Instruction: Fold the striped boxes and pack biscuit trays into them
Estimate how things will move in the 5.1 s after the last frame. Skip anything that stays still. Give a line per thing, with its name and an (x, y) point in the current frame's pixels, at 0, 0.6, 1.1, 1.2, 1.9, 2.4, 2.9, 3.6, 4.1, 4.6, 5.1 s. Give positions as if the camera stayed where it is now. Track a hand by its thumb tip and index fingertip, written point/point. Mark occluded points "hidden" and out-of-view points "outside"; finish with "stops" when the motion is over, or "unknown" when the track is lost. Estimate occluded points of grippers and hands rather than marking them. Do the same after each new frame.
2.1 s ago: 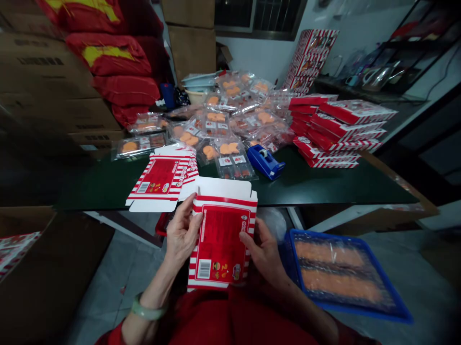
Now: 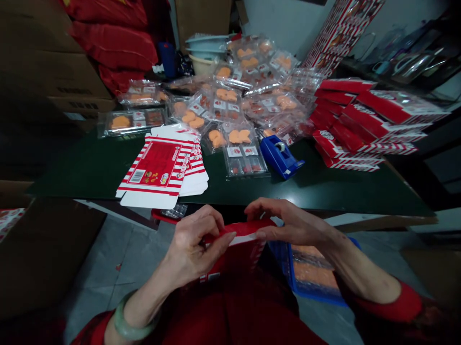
red and white striped box: (232, 251) (244, 251) (233, 252) (233, 253) (227, 255) (221, 250) (223, 249) (222, 247) (220, 239) (260, 235) (261, 237)
left hand: (229, 234)/(221, 243) (236, 248)/(241, 241) (226, 232)/(233, 233) (225, 230)/(233, 234) (211, 248)/(224, 232) (200, 234)/(208, 227) (206, 229)/(210, 229) (210, 229)/(214, 228) (204, 223)/(206, 219) (255, 240)/(264, 238) (257, 249)/(268, 247)
right hand: (251, 235)/(248, 222) (249, 246)/(229, 223) (254, 246)/(242, 235) (253, 245)/(239, 237) (246, 243)/(227, 224) (248, 234)/(250, 224) (293, 174)/(287, 173) (303, 158)/(298, 157) (288, 171)/(285, 174) (289, 238)/(287, 249) (275, 227)/(268, 244)

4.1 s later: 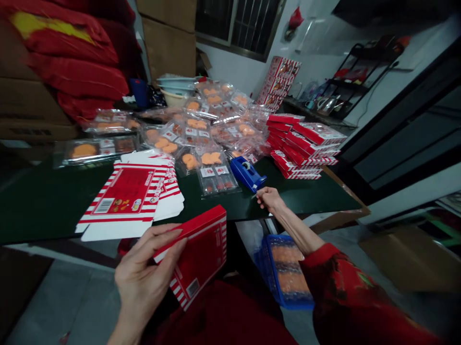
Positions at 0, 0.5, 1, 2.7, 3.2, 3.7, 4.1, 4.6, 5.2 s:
red and white striped box: (197, 255) (233, 245) (234, 247) (157, 278) (170, 273) (198, 281) (202, 293) (203, 266) (182, 288)
clear wrapped biscuit tray: (215, 172) (215, 172) (215, 172) hidden (226, 151) (273, 233) (269, 252) (221, 223) hidden
left hand: (182, 243)/(183, 237) (229, 250)/(236, 247) (232, 258)/(241, 254) (114, 284)/(121, 281) (136, 271)/(141, 272) (177, 269)/(178, 271) (191, 272)/(189, 275) (185, 252)/(189, 253) (168, 283)/(169, 278)
right hand: (256, 186)/(254, 189) (252, 241)/(255, 252) (245, 235)/(243, 254) unknown

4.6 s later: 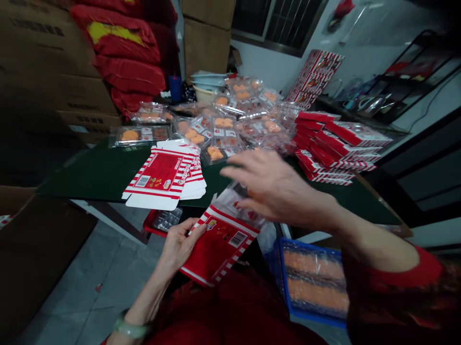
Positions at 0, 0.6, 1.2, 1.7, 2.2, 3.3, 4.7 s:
red and white striped box: (220, 241) (201, 254) (200, 249) (203, 241) (210, 246) (210, 245) (214, 250)
clear wrapped biscuit tray: (241, 203) hidden hidden (208, 214) (213, 229) (209, 221) hidden
left hand: (206, 225)/(208, 229) (189, 248)/(189, 246) (187, 241)/(187, 219) (187, 230)/(185, 221) (194, 243)/(192, 232) (188, 223)/(181, 212) (210, 227)/(213, 238)
right hand: (242, 194)/(230, 180) (216, 235)/(202, 237) (194, 244)/(181, 239) (236, 214)/(229, 202) (222, 240)/(223, 232) (233, 217)/(232, 208) (226, 226)/(220, 232)

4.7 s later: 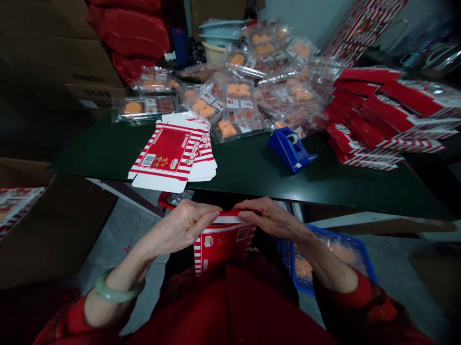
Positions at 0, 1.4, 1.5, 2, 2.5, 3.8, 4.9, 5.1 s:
red and white striped box: (223, 241) (224, 238) (224, 236) (225, 230) (225, 233) (244, 221) (288, 266) (320, 273)
left hand: (219, 217)/(223, 228) (213, 224)/(217, 219) (212, 220)/(214, 215) (210, 218)/(212, 213) (211, 218)/(212, 213) (239, 235)/(251, 229) (287, 296)/(304, 306) outside
right hand: (238, 215)/(230, 221) (257, 214)/(253, 213) (286, 187)/(280, 186) (302, 147)/(307, 151) (311, 153)/(318, 156) (255, 216)/(268, 232) (305, 242)/(291, 266) (356, 284)/(340, 289)

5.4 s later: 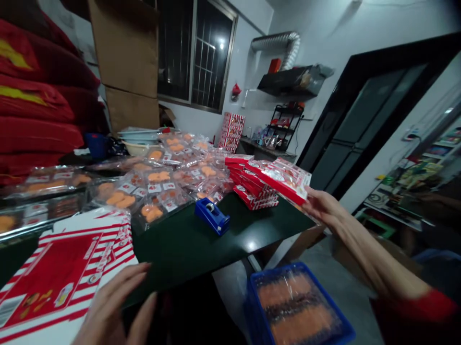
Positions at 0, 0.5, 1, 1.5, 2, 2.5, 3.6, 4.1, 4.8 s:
red and white striped box: (282, 180) (260, 169) stops
red and white striped box: (54, 278) (59, 283) (51, 291) (92, 336) outside outside outside outside outside
right hand: (301, 191)/(297, 190) (253, 162)/(252, 165) (91, 249)/(103, 250) (122, 264)/(132, 239) outside outside/(169, 297) (199, 316)/(194, 306) (199, 298)/(196, 310) outside

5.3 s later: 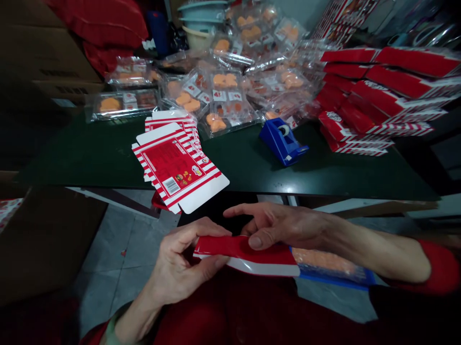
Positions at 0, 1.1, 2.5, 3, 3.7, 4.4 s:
red and white striped box: (245, 259) (223, 251) (210, 244) (216, 242) (219, 234) (220, 235)
left hand: (228, 257)/(231, 241) (210, 234)/(217, 213) (192, 220)/(197, 222) (201, 223)/(206, 222) (206, 219)/(205, 218) (204, 221)/(195, 214)
right hand: (244, 251)/(223, 221) (238, 237)/(214, 230) (236, 242)/(237, 206) (276, 198)/(266, 193) (297, 137)/(299, 140) unknown

